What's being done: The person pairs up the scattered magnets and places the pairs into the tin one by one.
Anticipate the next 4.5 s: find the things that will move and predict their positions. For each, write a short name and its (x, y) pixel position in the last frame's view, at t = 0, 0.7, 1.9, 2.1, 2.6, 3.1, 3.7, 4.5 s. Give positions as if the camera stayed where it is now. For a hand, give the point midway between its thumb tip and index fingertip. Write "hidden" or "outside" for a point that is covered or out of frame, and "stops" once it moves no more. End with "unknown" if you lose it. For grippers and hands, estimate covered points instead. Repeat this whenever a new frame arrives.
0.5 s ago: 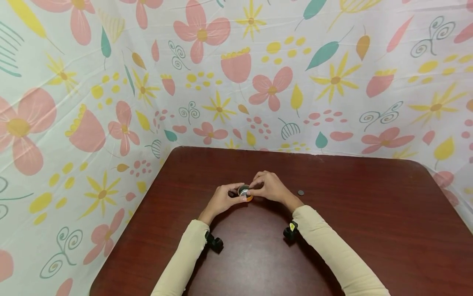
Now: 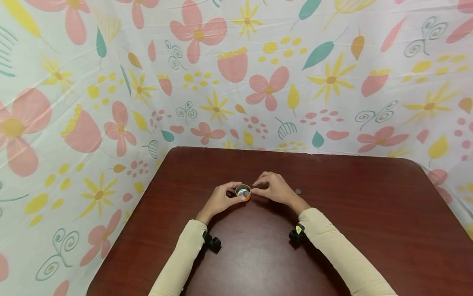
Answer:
small grey disc magnet: (298, 191) hidden (298, 191) (298, 190) (293, 190) (290, 190) stops
left hand: (252, 191) (264, 183) (291, 188) (291, 189) (294, 190) (295, 191) (295, 190) (268, 183)
right hand: (260, 190) (297, 188) (306, 191) (305, 192) (301, 192) (299, 192) (299, 192) (298, 188)

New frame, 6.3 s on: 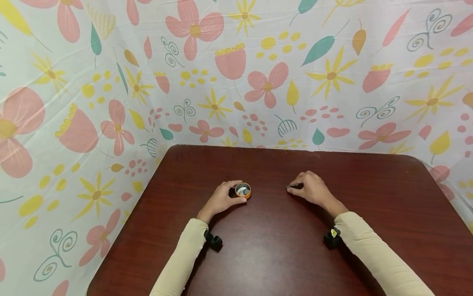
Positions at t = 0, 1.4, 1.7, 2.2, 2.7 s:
small grey disc magnet: (288, 187) (281, 183) (271, 181) (256, 181) (245, 185)
small grey disc magnet: (288, 187) (281, 183) (271, 181) (256, 181) (245, 185)
right hand: (296, 189) (288, 185) (279, 183) (262, 184) (252, 186)

